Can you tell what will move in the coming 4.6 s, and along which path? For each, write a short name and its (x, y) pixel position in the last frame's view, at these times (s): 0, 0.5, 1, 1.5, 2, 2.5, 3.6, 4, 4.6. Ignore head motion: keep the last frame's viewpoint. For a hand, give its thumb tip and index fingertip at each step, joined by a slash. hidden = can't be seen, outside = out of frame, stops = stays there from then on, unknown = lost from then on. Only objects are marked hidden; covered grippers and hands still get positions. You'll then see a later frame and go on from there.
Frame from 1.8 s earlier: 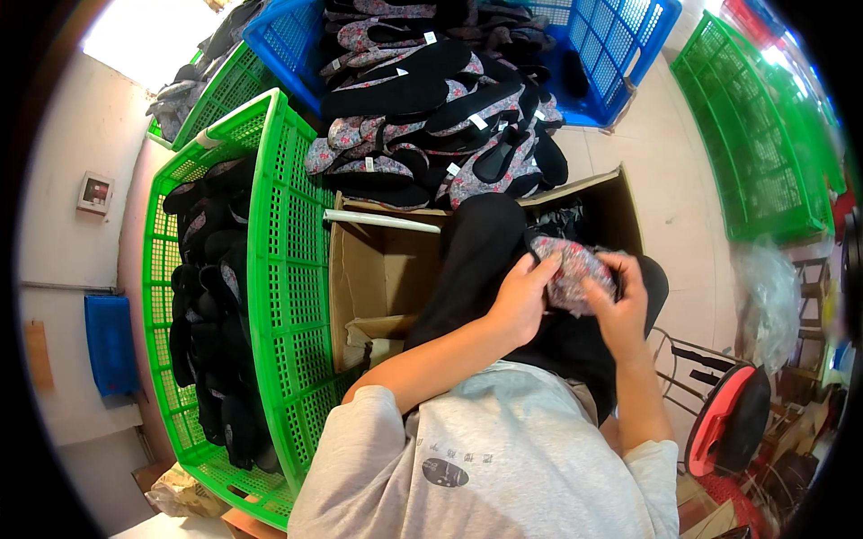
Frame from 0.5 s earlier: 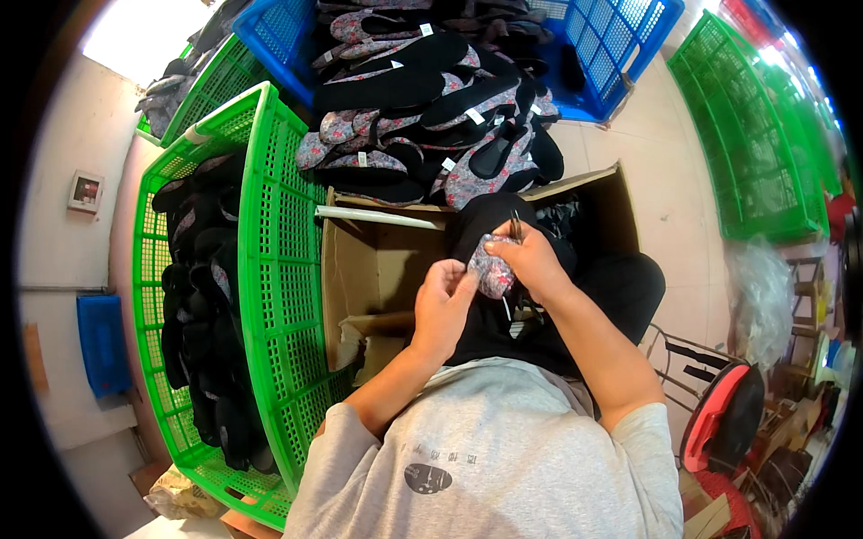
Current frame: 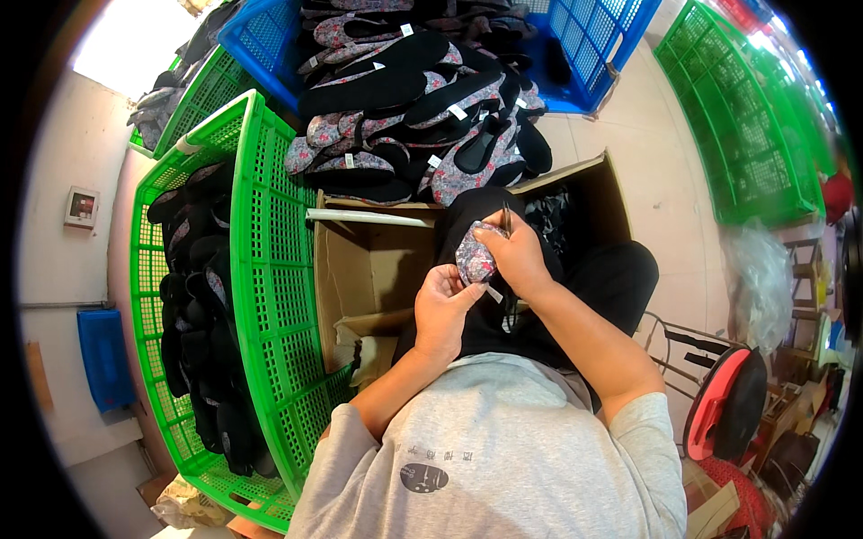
black slipper with floral lining: (477, 261) (467, 266) (466, 264) (457, 272) (477, 276) (483, 270) (480, 249) (466, 256) (490, 257)
small dark thread snips: (507, 221) (494, 236) (497, 238) (503, 262) (509, 269) (518, 276) (503, 280) (541, 264) (573, 248)
left hand: (481, 283)/(465, 270) (464, 295)/(453, 280) (468, 274)/(453, 274) (427, 267)/(425, 259) (457, 287)/(459, 269) (469, 274)/(474, 251) (448, 240)/(446, 233) (423, 252)/(433, 244) (443, 280)/(459, 261)
right hand: (477, 232)/(483, 230) (470, 239)/(475, 235) (476, 234)/(482, 233) (486, 273)/(476, 254) (494, 279)/(508, 261) (503, 285)/(513, 289) (489, 286)/(498, 293) (519, 260)/(508, 257) (561, 246)/(544, 236)

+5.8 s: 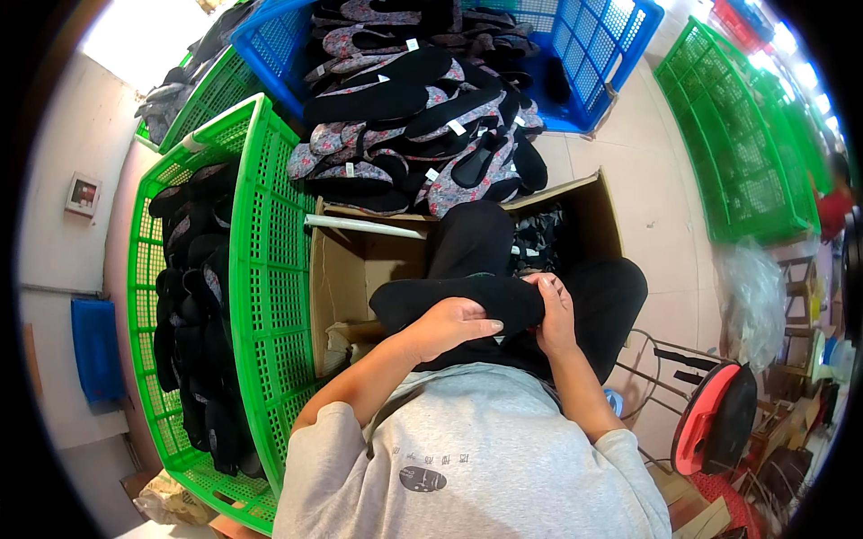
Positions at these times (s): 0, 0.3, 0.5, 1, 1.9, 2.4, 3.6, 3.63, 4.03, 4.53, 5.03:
black slipper with floral lining: (458, 302) (458, 311) (461, 310) (476, 268) (465, 257) (469, 260) (498, 289) (500, 285) (268, 245) hidden hidden
small dark thread snips: hidden hidden hidden (526, 296) hidden hidden hidden hidden (553, 292) (550, 289) (547, 296)
left hand: (497, 325)/(495, 332) (523, 334)/(506, 344) (527, 324)/(516, 336) (438, 235)/(480, 226) (501, 355)/(475, 345) (478, 313)/(474, 309) (453, 281)/(459, 276) (451, 281)/(457, 276) (243, 295)/(262, 288) (177, 372)/(172, 369) (219, 296)/(204, 287)
right hand: (543, 278)/(526, 281) (543, 284)/(524, 284) (542, 283)/(525, 284) (519, 285)/(502, 274) (504, 293)/(485, 281) (512, 290)/(486, 289) (575, 275)/(557, 287) (576, 276)/(558, 286) (564, 272)/(550, 276) (555, 271)/(547, 273) (551, 280)/(544, 278)

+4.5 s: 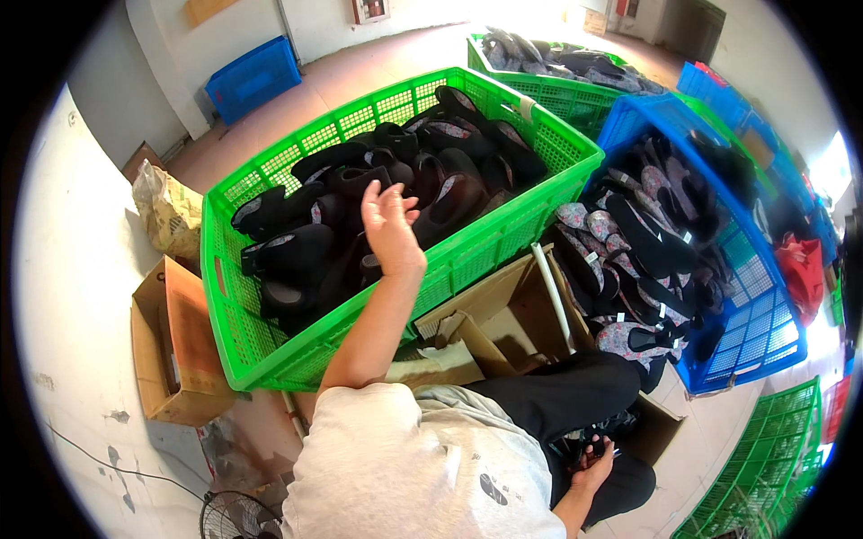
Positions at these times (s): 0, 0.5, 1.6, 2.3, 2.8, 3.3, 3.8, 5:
black slipper with floral lining: (638, 342) (638, 342) (624, 339) (582, 391) (566, 396) (578, 387) (577, 390) (570, 399)
small dark thread snips: (597, 449) (592, 451) (597, 452) (614, 455) hidden hidden hidden (600, 436)
left hand: (393, 191)/(380, 181) (492, 213)/(488, 195) (596, 337)/(592, 319) (532, 351)/(543, 346) (574, 376)/(599, 364) (596, 424)/(611, 411) (593, 423)/(599, 414) (615, 425)/(609, 421)
right hand: (614, 442)/(606, 439) (606, 444)/(602, 440) (594, 442)/(592, 439) (606, 446)/(620, 432) (583, 431)/(597, 423) (592, 429)/(600, 427) (613, 428)/(618, 427) (606, 443)/(601, 441)

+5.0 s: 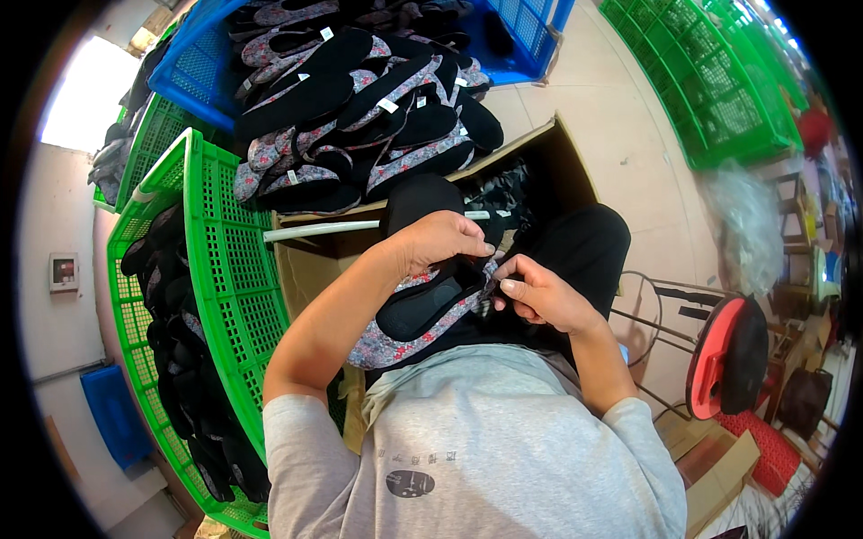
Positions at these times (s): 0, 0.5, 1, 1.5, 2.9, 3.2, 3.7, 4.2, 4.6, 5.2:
small dark thread snips: (491, 284) (496, 272) (495, 263) (496, 261) (503, 270) (503, 272) (503, 271) (499, 281) stops
left hand: (491, 252)/(481, 258) (497, 242)/(489, 245) (498, 244)/(493, 248) (500, 243)/(496, 249) (465, 223)/(468, 216) (465, 257)/(467, 248) (478, 255)/(475, 251) (470, 277)/(474, 262) stops
right hand: (504, 282)/(500, 283) (505, 272)/(505, 275) (502, 268)/(506, 272) (501, 264)/(504, 270) (509, 266)/(503, 270) (510, 266)/(503, 270) (508, 266)/(503, 269) (508, 280)/(502, 280) (501, 287)/(501, 280) (501, 287)/(502, 286)

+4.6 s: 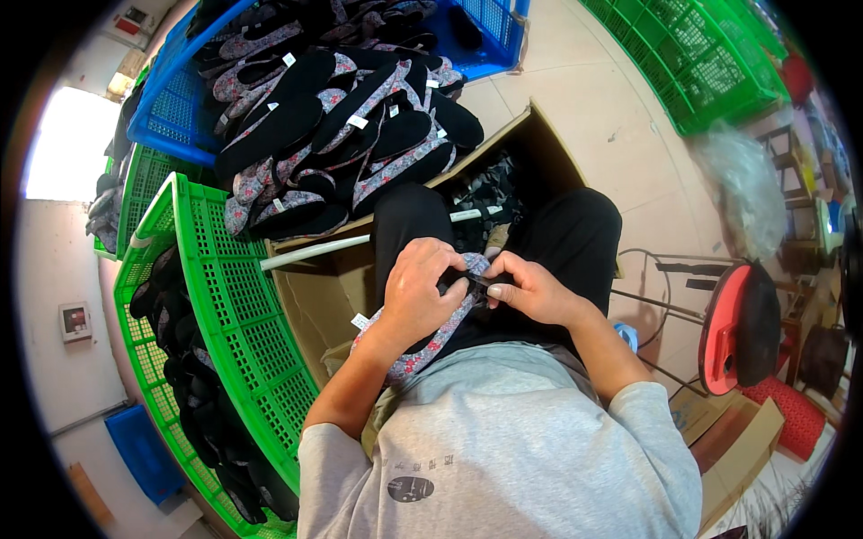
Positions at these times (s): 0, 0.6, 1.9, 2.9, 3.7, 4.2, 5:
small dark thread snips: (481, 280) (482, 284) (484, 286) (466, 280) (459, 278) (460, 278) (487, 263)
left hand: (458, 281)/(457, 267) (460, 283)/(459, 269) (463, 293)/(446, 289) (446, 281)/(444, 278) (444, 281)/(444, 279) (444, 279)/(444, 278) (436, 231)/(439, 218)
right hand: (490, 289)/(490, 281) (490, 288)/(491, 287) (495, 285)/(493, 279) (478, 282)/(478, 279) (465, 276)/(473, 274) (465, 276)/(474, 274) (492, 266)/(483, 265)

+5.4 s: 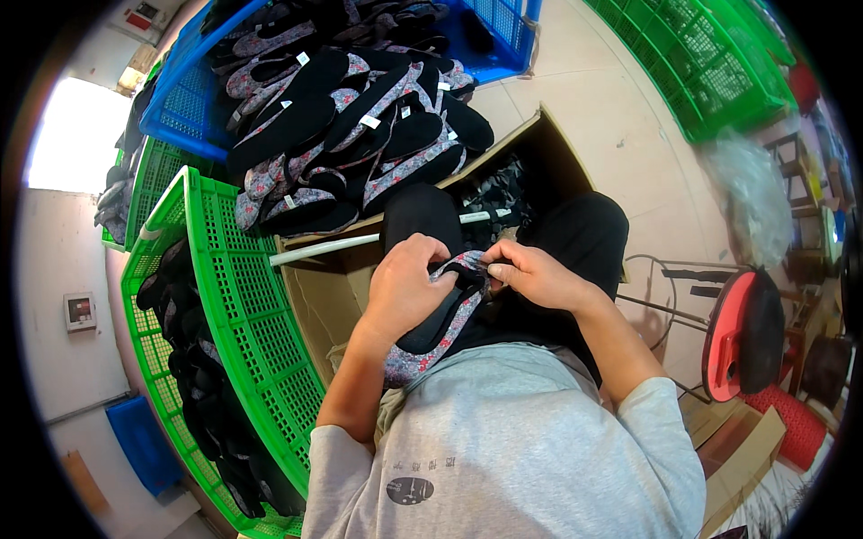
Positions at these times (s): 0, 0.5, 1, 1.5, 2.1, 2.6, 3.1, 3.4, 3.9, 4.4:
black slipper with floral lining: (434, 318) (432, 317) (432, 317) (433, 318) (432, 317) (430, 316) (435, 318) (441, 300) (460, 277) (464, 294)
small dark thread snips: (485, 267) (475, 267) (474, 266) (497, 251) (499, 278) (493, 277) (500, 267) (497, 232) (502, 199) (511, 225)
left hand: (449, 270)/(443, 259) (452, 271)/(445, 266) (453, 270)/(445, 265) (454, 272)/(448, 264) (468, 278)/(469, 267) (468, 278)/(467, 267) (451, 275)/(448, 259) (456, 249)/(449, 234) (453, 235)/(454, 191) (452, 256)/(460, 216)
right hand: (493, 269)/(486, 266) (488, 270)/(484, 267) (487, 270)/(483, 265) (503, 250)/(496, 247) (509, 283)/(499, 277) (504, 281)/(498, 279) (498, 273)/(500, 252) (479, 259)/(496, 210) (498, 215)/(496, 186) (499, 236)/(495, 218)

